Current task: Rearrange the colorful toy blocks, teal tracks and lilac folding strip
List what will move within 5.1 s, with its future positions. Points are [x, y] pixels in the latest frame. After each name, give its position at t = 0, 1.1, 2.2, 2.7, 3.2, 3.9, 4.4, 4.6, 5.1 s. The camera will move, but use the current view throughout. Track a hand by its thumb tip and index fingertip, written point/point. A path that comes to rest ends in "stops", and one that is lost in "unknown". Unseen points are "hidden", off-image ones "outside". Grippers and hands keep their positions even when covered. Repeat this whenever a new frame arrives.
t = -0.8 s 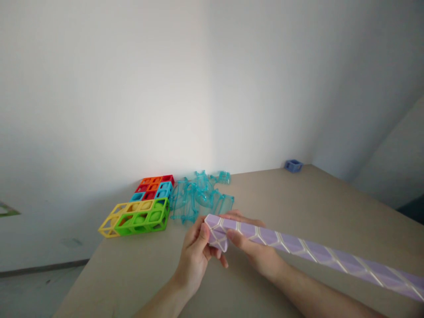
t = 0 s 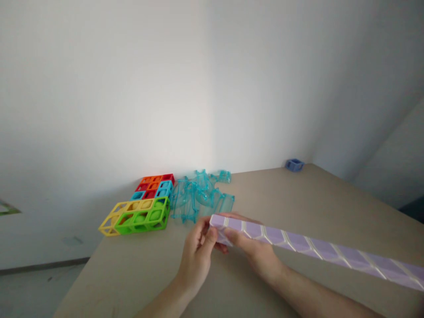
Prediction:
lilac folding snake strip: [308, 246] [304, 220] [299, 209] [289, 205] [296, 256] [263, 203] [262, 204] [260, 204] [263, 202]
left hand: [216, 227]/[221, 225] [213, 225]/[222, 245] [202, 213]/[212, 225] [211, 216]/[211, 231] [210, 218]/[208, 221] [214, 234]/[217, 221] [211, 229]/[212, 211] [214, 237]/[214, 214] [215, 237]/[212, 214]
right hand: [227, 229]/[220, 219] [223, 231]/[218, 220] [228, 229]/[225, 224] [223, 233]/[223, 229] [222, 254]/[220, 242] [231, 222]/[227, 222] [230, 225]/[225, 223] [232, 221]/[227, 220] [234, 222]/[229, 219]

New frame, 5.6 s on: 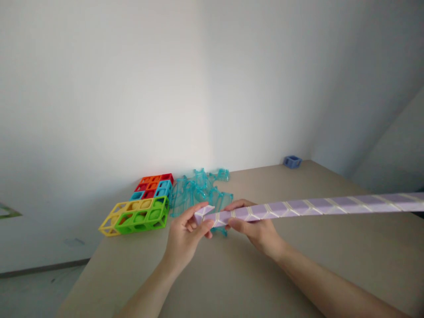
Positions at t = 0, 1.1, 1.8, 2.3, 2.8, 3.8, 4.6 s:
lilac folding snake strip: [298, 208] [295, 202] [298, 198] [297, 200] [294, 201] [263, 185] [251, 197]
left hand: [212, 220]/[208, 205] [207, 215]/[206, 225] [211, 219]/[219, 230] [217, 225]/[216, 221] [211, 224]/[204, 227] [225, 238]/[229, 252] [213, 238]/[229, 253]
right hand: [229, 222]/[227, 210] [231, 215]/[228, 211] [229, 215]/[226, 210] [231, 213]/[229, 209] [230, 213]/[226, 211] [236, 209]/[234, 212] [236, 220]/[230, 219]

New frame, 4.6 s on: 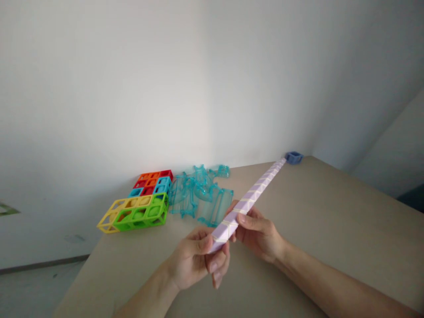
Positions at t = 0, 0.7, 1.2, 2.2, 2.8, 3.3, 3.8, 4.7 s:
lilac folding snake strip: [253, 194] [296, 177] [256, 188] [251, 230] [233, 232] [154, 259] [147, 257] [145, 255]
left hand: [213, 237]/[231, 251] [219, 226]/[220, 228] [235, 251]/[229, 254] [224, 285]/[231, 275] [195, 263]/[196, 262] [115, 266]/[128, 249] [119, 267]/[119, 248] [116, 268]/[122, 250]
right hand: [238, 218]/[231, 216] [226, 215]/[232, 210] [235, 198]/[237, 209] [294, 168]/[289, 170] [294, 169]/[289, 174] [288, 163]/[295, 154] [291, 163]/[297, 157] [291, 160]/[300, 155]

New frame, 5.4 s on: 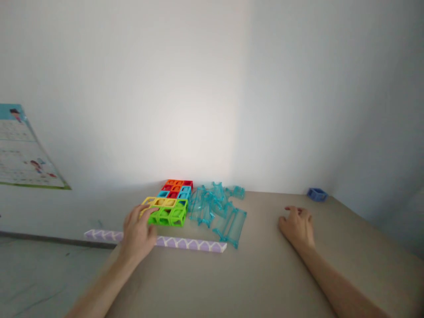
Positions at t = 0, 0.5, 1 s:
left hand: [149, 224]/[156, 210] [186, 211]/[177, 201] [181, 215]/[179, 198]
right hand: [285, 216]/[287, 208] [272, 214]/[272, 210] [272, 214]/[270, 211]

